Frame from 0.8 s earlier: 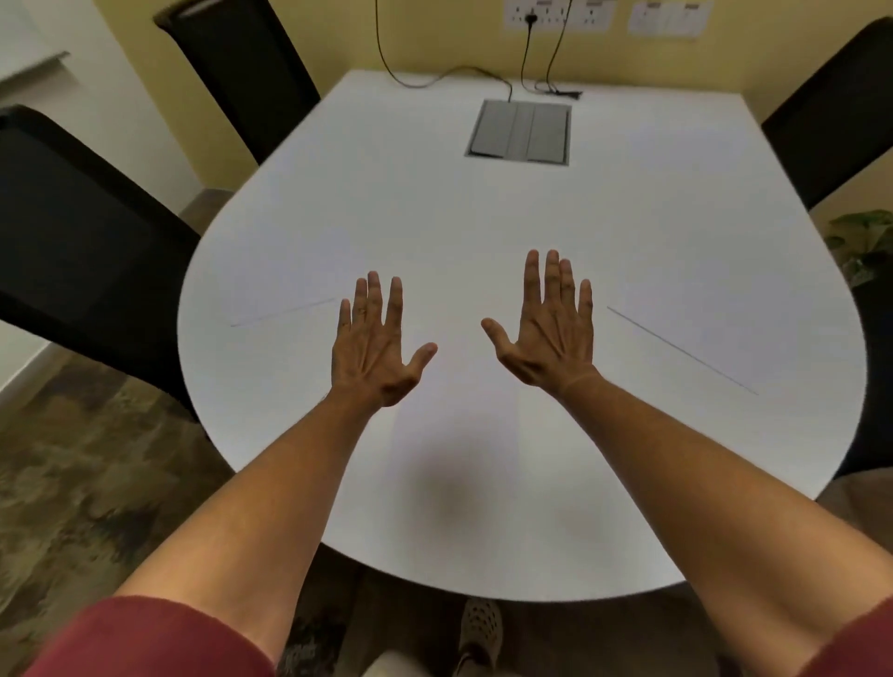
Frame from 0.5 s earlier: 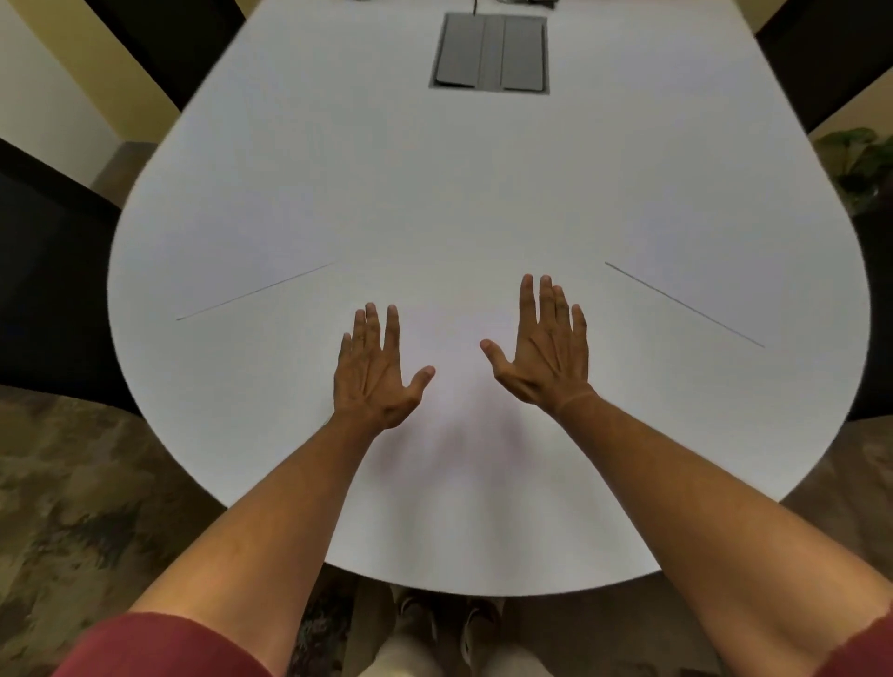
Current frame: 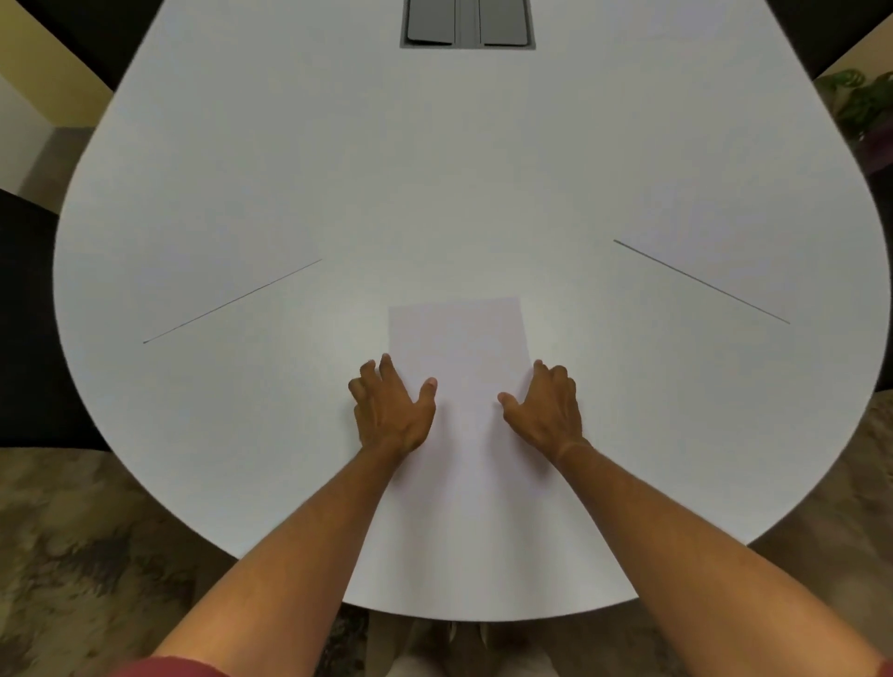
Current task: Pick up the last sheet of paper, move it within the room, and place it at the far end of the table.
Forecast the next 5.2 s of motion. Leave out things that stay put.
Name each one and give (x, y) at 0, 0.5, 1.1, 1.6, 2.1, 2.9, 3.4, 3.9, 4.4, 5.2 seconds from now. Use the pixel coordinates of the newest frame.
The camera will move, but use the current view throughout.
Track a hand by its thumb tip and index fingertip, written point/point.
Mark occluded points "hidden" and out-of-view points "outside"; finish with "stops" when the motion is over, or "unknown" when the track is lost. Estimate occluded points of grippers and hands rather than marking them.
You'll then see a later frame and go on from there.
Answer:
white sheet of paper: (463, 396) (461, 396) (463, 392) (449, 362) (313, 309) outside outside outside outside outside
left hand: (428, 379)/(380, 357) (406, 373)/(375, 368) (391, 375)/(396, 377) (366, 358)/(370, 360) (171, 341)/(173, 345) unknown
right hand: (503, 394)/(538, 369) (508, 389)/(541, 364) (518, 376)/(526, 377) (518, 343)/(521, 350) (407, 252)/(411, 248) outside outside outside outside outside

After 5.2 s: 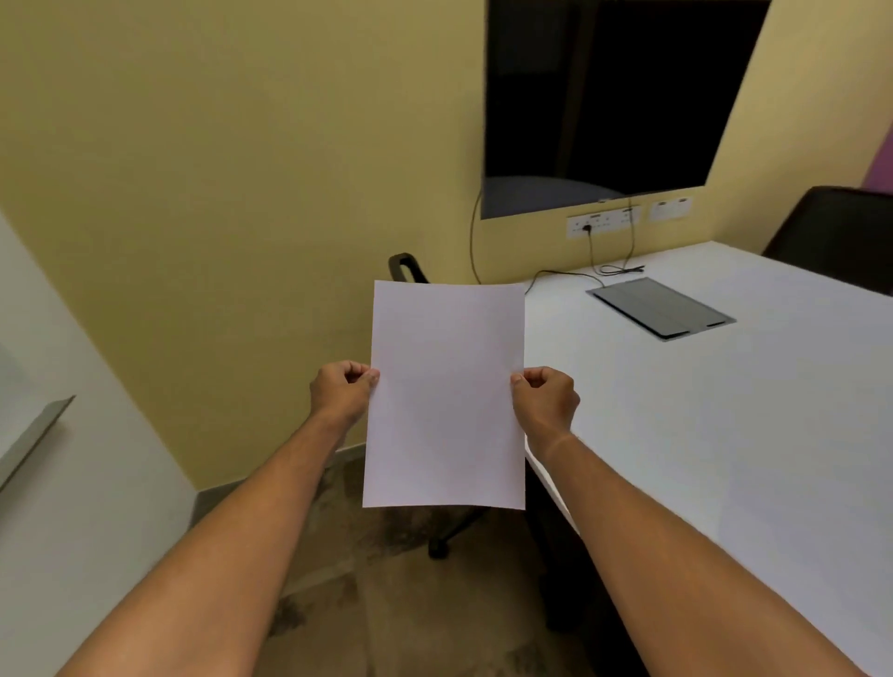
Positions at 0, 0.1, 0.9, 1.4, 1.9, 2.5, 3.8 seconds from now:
white sheet of paper: (446, 394) (462, 371) (553, 284) (555, 307) (535, 339) (532, 351) (532, 349)
left hand: (373, 374)/(375, 378) (395, 347)/(397, 352) (518, 253)/(513, 262) (533, 282)/(529, 284) (524, 315)/(519, 316) (525, 331)/(521, 332) (526, 328)/(521, 327)
right hand: (516, 376)/(513, 380) (530, 359)/(526, 363) (607, 285)/(604, 288) (594, 315)/(593, 317) (561, 351)/(562, 352) (554, 363)/(552, 365) (556, 360)/(552, 366)

